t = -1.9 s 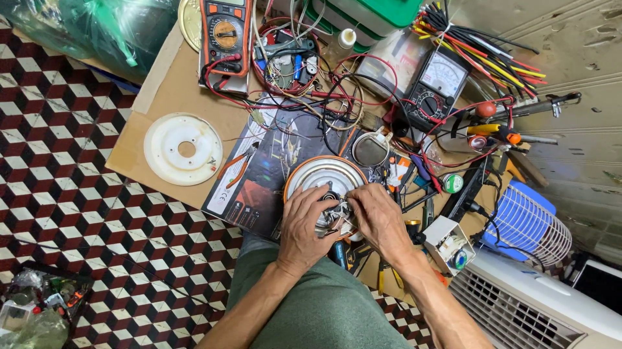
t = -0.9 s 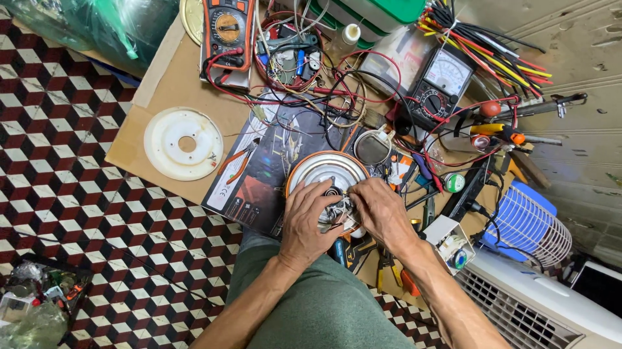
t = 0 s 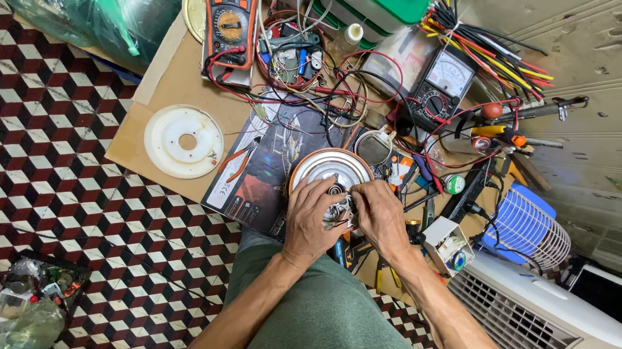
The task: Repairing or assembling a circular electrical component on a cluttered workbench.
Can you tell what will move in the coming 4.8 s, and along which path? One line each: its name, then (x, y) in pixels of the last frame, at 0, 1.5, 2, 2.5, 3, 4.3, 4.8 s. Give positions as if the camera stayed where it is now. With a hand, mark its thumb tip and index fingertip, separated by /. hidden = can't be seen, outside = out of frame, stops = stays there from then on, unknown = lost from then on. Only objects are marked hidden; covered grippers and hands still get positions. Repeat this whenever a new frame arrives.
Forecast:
orange electric kettle with exposed metal base: (331, 187) (331, 186) (332, 189) (336, 193) (346, 196) (338, 193) (333, 193)
long-nose pliers with yellow-orange handles: hidden hidden hidden hidden (386, 231) (424, 233) (367, 262)
left hand: (345, 220)/(340, 196) (345, 216)/(340, 196) (355, 227)/(341, 192) (353, 214)/(345, 188) (365, 209)/(366, 199) (354, 219)/(360, 194) (349, 217)/(355, 192)
right hand: (354, 196)/(357, 190) (354, 194)/(357, 189) (363, 200)/(364, 194) (363, 204)/(366, 200) (412, 232)/(408, 222) (428, 240)/(413, 227) (371, 266)/(353, 257)

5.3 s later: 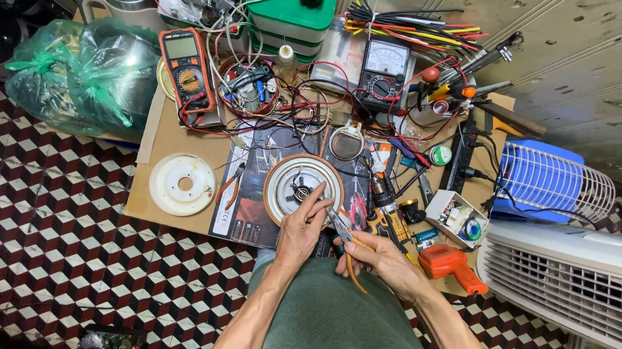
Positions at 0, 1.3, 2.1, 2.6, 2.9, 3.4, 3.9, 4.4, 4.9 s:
long-nose pliers with yellow-orange handles: (349, 243) (341, 245) (339, 244) (337, 244) (337, 244) (335, 240) (365, 215) (372, 212) (372, 212)
left hand: (323, 211)/(322, 182) (320, 212)/(319, 183) (319, 210)/(319, 182) (320, 210)/(320, 183) (321, 209)/(321, 186) (322, 207)/(322, 186) (326, 204)/(325, 196) stops
right hand: (347, 243)/(335, 246) (338, 242)/(333, 253) (336, 242)/(330, 252) (339, 243)/(325, 249) (339, 244)/(327, 250) (339, 241)/(323, 247) (362, 218)/(362, 222) (373, 202)/(371, 196) (429, 235)/(418, 246)

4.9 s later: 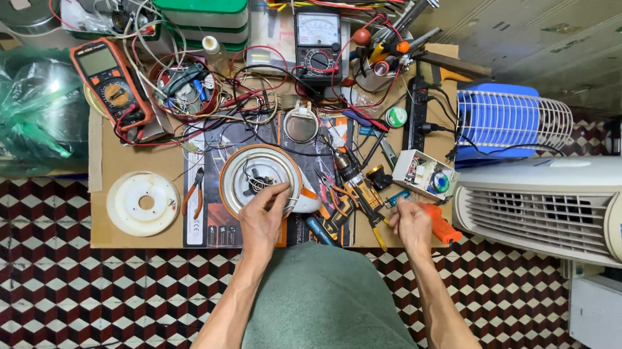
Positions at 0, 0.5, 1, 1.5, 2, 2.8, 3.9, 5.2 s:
orange electric kettle with exposed metal base: (260, 183) (264, 178) (248, 194) (227, 207) (259, 179) (263, 155) (259, 164) (251, 164)
left hand: (286, 193)/(285, 184) (293, 196)/(292, 182) (214, 200)/(205, 190) (194, 226)/(193, 216) (215, 180)/(213, 166) (272, 189)/(261, 175) (279, 190)/(267, 173) (284, 180)/(270, 167)
right hand: (399, 200)/(392, 214) (337, 194)/(332, 196) (282, 224)/(289, 200) (268, 236)/(263, 210) (297, 220)/(299, 197) (379, 99)/(379, 94) (426, 39)/(427, 35) (324, 148)/(319, 147)

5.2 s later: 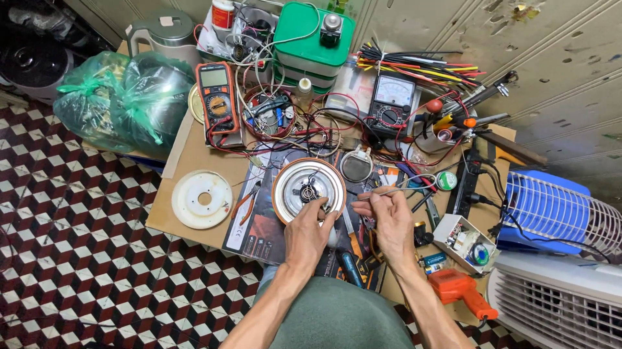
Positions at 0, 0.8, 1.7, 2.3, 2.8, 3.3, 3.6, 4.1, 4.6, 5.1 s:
thin metal hand tool: (373, 195) (351, 201) (347, 202) (347, 206) (347, 208) (351, 206) (351, 207) (344, 207) (342, 209) (347, 210)
left hand: (335, 214)/(325, 199) (322, 214)/(322, 203) (323, 214)/(323, 203) (322, 214)/(323, 206) (322, 214)/(323, 206) (323, 214)/(324, 205) (322, 215)/(323, 206) (321, 215)/(322, 206) (320, 216)/(323, 208) (324, 212)/(327, 205)
right hand: (378, 195)/(373, 193) (340, 206)/(340, 202) (333, 210)/(332, 205) (331, 213)/(334, 207) (331, 213)/(333, 208) (337, 210)/(338, 207) (336, 211)/(337, 209) (333, 212)/(332, 207) (333, 214)/(330, 210) (339, 212)/(336, 204)

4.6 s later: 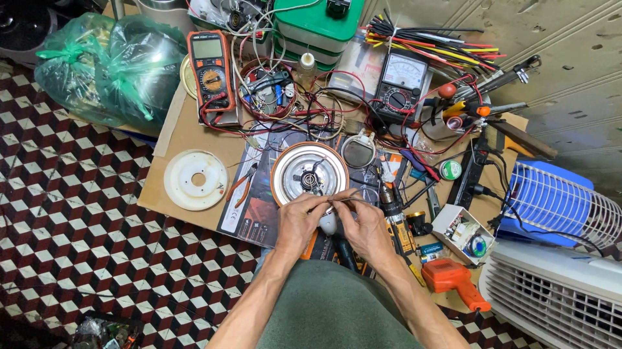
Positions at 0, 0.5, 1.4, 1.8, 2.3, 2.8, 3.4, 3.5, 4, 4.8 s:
thin metal hand tool: (348, 199) (353, 201) (486, 122) hidden hidden hidden hidden hidden hidden hidden
left hand: (324, 205)/(327, 196) (328, 201)/(331, 193) (335, 203)/(334, 193) (333, 201)/(332, 193) (331, 190)/(331, 192) (320, 174)/(308, 155) (305, 176)/(307, 159) stops
right hand: (338, 204)/(335, 199) (345, 202)/(341, 194) (480, 124)/(490, 122) (388, 183)/(387, 172) (336, 198)/(338, 191) (335, 189)/(337, 186) (333, 197)/(333, 195) (332, 194)/(334, 192) stops

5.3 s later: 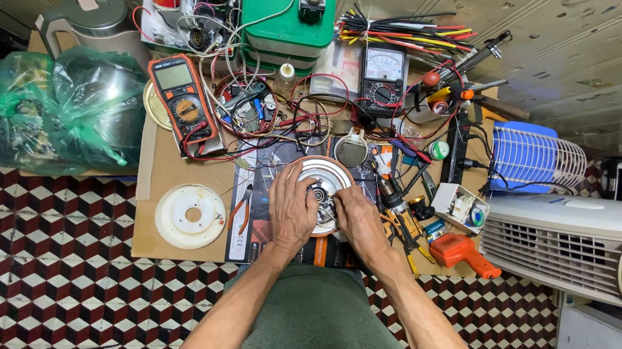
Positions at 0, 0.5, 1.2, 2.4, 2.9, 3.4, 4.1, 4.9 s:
left hand: (311, 194)/(309, 178) (312, 194)/(312, 180) (312, 192)/(312, 179) (313, 194)/(312, 181) (314, 194)/(312, 173) (332, 196)/(332, 190) (330, 192)/(328, 191) (323, 201)/(324, 186)

